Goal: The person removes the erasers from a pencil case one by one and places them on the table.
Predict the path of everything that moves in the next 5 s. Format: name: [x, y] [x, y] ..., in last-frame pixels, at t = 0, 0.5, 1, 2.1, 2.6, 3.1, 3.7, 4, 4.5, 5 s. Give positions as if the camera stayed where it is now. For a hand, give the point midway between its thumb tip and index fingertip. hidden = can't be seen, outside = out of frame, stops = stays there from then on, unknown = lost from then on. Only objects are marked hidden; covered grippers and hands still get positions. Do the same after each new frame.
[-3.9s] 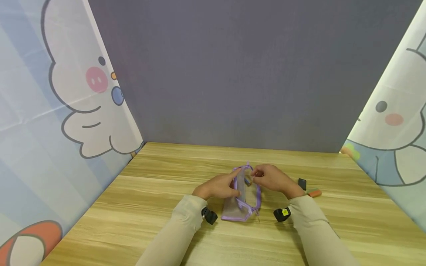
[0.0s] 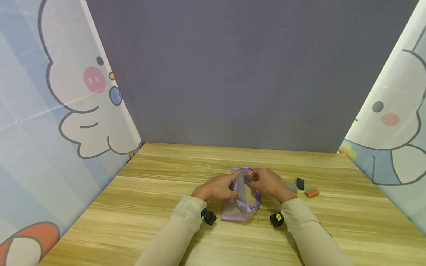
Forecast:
yellow and blue eraser: [248, 182] [249, 182] [250, 183] [249, 184] [250, 183] [251, 183] [255, 180] [255, 180] stops

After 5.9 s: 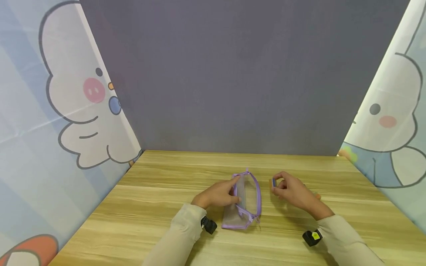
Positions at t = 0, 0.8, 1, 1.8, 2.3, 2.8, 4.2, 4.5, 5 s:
yellow and blue eraser: [273, 184] [286, 184] [290, 184] [298, 187] [301, 192] [305, 197] [313, 207] stops
right hand: [274, 185] [288, 185] [291, 186] [300, 189] [305, 193] [309, 198] [316, 206] [313, 206] [309, 196]

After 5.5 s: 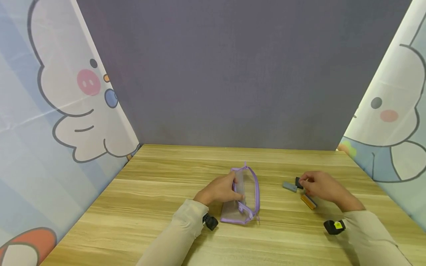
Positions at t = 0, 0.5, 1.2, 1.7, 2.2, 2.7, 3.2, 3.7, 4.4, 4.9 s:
purple mesh pencil case: [242, 197] [242, 196] [241, 195] [240, 194] [238, 193] [238, 192] [238, 192] [238, 192] [236, 191] [234, 191]
left hand: [241, 195] [243, 198] [242, 191] [242, 188] [240, 184] [242, 183] [241, 182] [239, 183] [235, 180] [236, 179]
right hand: [303, 187] [294, 187] [271, 191] [261, 191] [253, 192] [250, 191] [248, 194] [249, 197] [247, 197] [241, 195]

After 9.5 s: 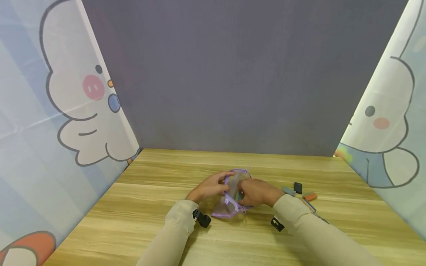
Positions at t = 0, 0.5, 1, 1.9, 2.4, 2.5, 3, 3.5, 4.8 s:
green eraser: [239, 196] [239, 196] [240, 197] [240, 197] [242, 196] [242, 196] [244, 196] [249, 194] [253, 195]
right hand: [242, 205] [242, 205] [241, 204] [242, 206] [240, 204] [240, 203] [241, 201] [244, 203] [252, 199]

